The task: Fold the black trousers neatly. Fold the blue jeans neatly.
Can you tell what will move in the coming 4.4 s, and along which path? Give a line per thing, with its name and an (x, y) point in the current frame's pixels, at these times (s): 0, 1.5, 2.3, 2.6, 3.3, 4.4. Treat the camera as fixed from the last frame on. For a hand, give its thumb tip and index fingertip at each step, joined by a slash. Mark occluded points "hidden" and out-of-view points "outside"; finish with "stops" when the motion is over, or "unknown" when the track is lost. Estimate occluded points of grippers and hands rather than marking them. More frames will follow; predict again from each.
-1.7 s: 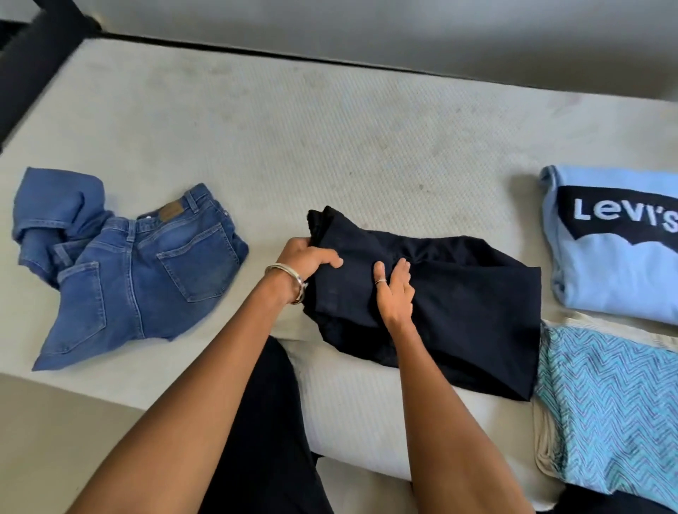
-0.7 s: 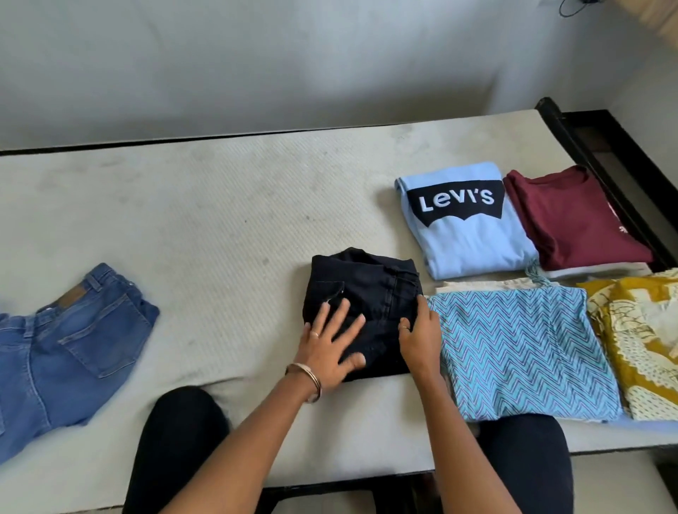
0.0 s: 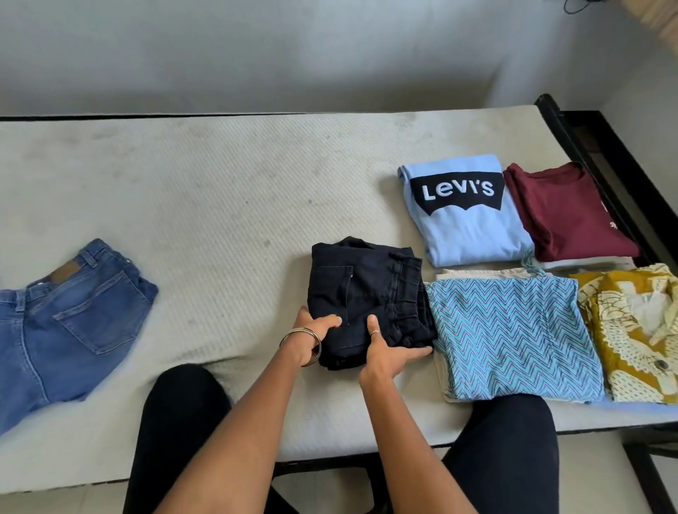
black trousers: (369, 300) (495, 308) (570, 338) (547, 336) (510, 348) (510, 348)
blue jeans: (64, 329) (64, 329) (64, 329) (64, 329) (64, 329) outside
left hand: (345, 317)/(325, 310) (415, 259)/(418, 276) (488, 309)/(515, 280) (475, 329)/(495, 297) (171, 327)/(181, 319) (40, 301)/(19, 290)
right hand: (372, 316)/(425, 347) (523, 266)/(525, 279) (527, 301)/(555, 277) (515, 307)/(544, 280) (288, 294)/(283, 277) (121, 286)/(136, 285)

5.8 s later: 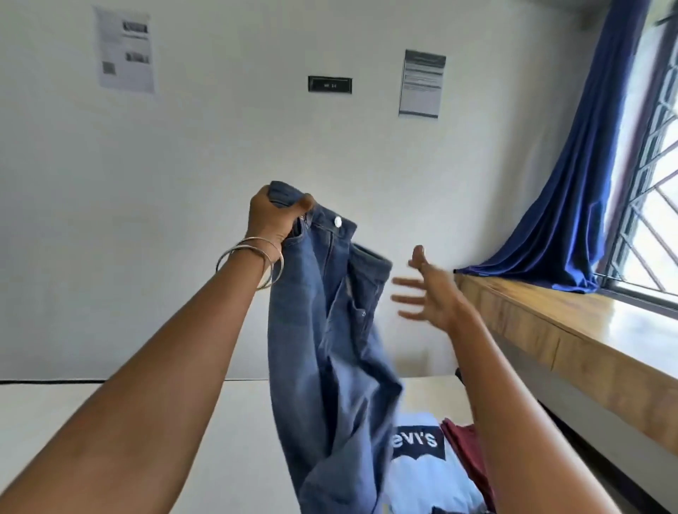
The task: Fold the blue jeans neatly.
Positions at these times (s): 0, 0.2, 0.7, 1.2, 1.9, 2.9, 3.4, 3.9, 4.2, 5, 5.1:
blue jeans: (328, 355) (300, 345) (276, 318) (306, 347) (324, 331) (336, 356) (356, 342) (331, 327) (333, 276) (303, 336) (307, 356)
left hand: (313, 200)/(298, 196) (303, 181)/(308, 183) (245, 158)/(269, 124) (229, 214)/(222, 207) (252, 208)/(240, 210) (337, 200)/(324, 215) (368, 238)/(340, 180) (346, 183)/(316, 149) (305, 120)/(264, 77) (288, 199)/(242, 175) (278, 202)/(236, 189)
right hand: (403, 262)/(398, 267) (357, 309)/(374, 286) (383, 316)/(374, 308) (436, 236)/(403, 259) (392, 219)/(391, 233) (337, 217)/(344, 226) (371, 235)/(356, 215) (376, 344)/(377, 335) (393, 294)/(384, 266) (354, 341)/(360, 358) (352, 351)/(360, 364)

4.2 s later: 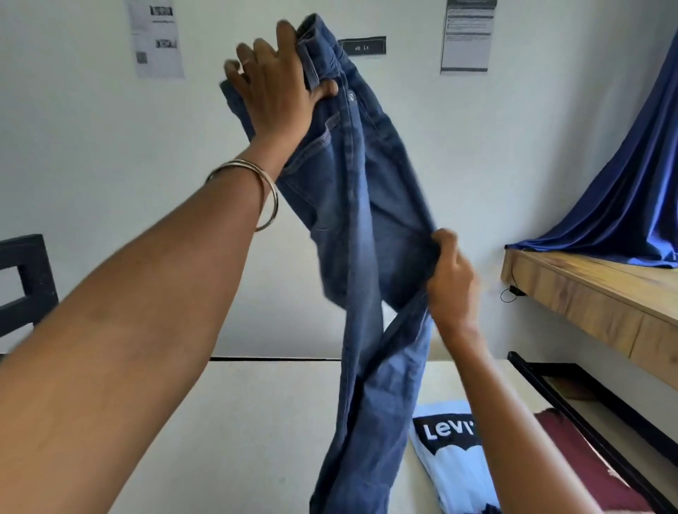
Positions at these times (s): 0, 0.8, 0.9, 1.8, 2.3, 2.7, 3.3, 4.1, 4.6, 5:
blue jeans: (371, 265) (342, 329) (347, 351) outside outside outside outside (270, 489) outside outside
left hand: (334, 85)/(284, 38) (318, 179)/(269, 156) (308, 183)/(263, 172) outside outside outside outside/(292, 509) outside/(291, 486) outside outside
right hand: (441, 282)/(430, 250) (396, 331)/(404, 351) (394, 342)/(404, 356) outside outside outside outside/(304, 512) (371, 435)/(398, 437) (453, 496)/(483, 513) outside

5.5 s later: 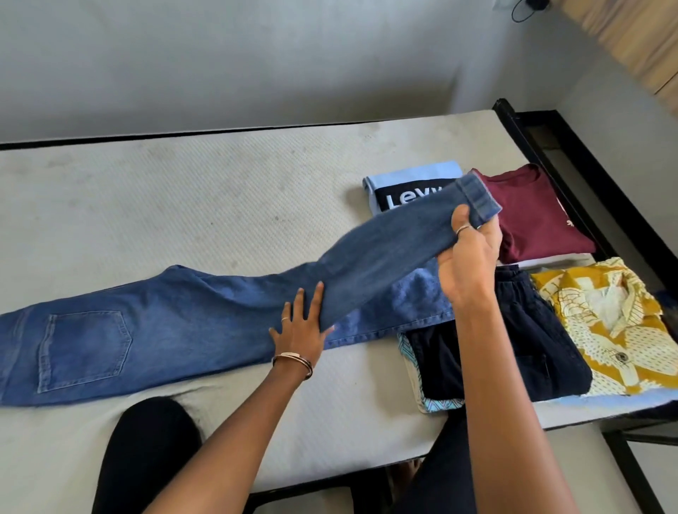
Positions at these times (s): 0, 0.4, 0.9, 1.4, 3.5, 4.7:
blue jeans: (244, 318) (253, 319) (246, 322) (255, 317) (147, 339) (262, 315)
left hand: (334, 331)/(318, 286) (323, 364)/(323, 317) (320, 369)/(298, 315) (320, 374)/(325, 303) (24, 374)/(31, 378) (245, 324)/(225, 284)
right hand: (457, 208)/(459, 194) (474, 307)/(474, 321) (464, 271)/(471, 275) (479, 279)/(517, 265) (234, 308)/(246, 313) (278, 304)/(277, 282)

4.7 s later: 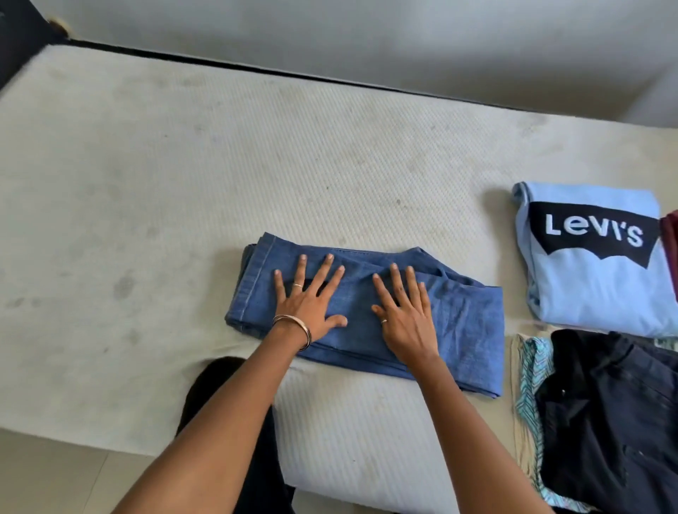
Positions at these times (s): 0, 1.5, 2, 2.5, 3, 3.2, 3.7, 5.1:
blue jeans: (366, 313) (372, 310) (377, 315) (393, 319) (462, 342) (455, 331) (447, 324) (420, 357)
left hand: (346, 316)/(336, 265) (338, 299)/(320, 252) (276, 254)/(255, 272) (324, 220)/(293, 235) (431, 324)/(440, 299) (420, 349)/(429, 302) (413, 339)/(418, 296) (382, 350)/(361, 363)
right hand: (387, 307)/(390, 280) (362, 286)/(375, 265) (371, 282)/(383, 270) (402, 269)/(379, 282) (487, 320)/(496, 310) (486, 304)/(493, 301) (478, 346)/(506, 384) (467, 347)/(476, 357)

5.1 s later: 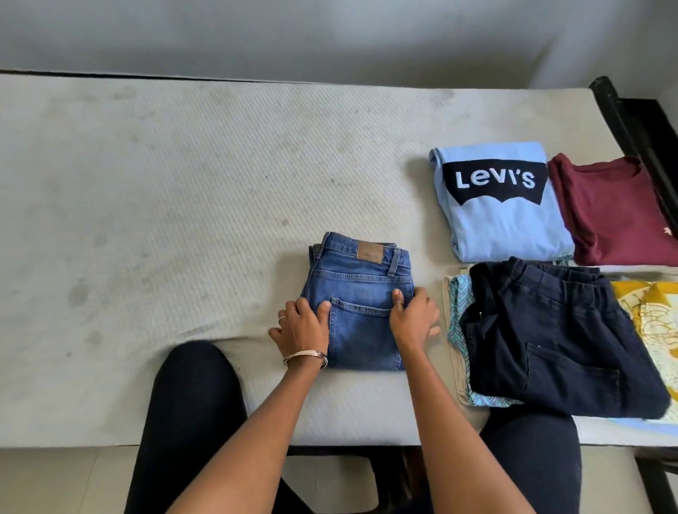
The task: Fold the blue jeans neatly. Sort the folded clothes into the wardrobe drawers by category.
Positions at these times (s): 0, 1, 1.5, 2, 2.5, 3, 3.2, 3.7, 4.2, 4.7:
blue jeans: (358, 304) (355, 305) (528, 280) (516, 319) (517, 328) (525, 338) stops
left hand: (325, 304)/(310, 322) (324, 268)/(318, 296) (511, 248)/(497, 273) (511, 284)/(492, 278) (542, 319)/(540, 276) (528, 327)/(527, 284) (495, 340)/(512, 302) (535, 381)/(532, 351) outside unknown
right hand: (399, 291)/(410, 299) (387, 274)/(389, 299) (667, 249)/(624, 283) (621, 292)/(610, 309) (561, 305)/(576, 281) (539, 312)/(560, 286) (539, 319)/(556, 290) outside unknown

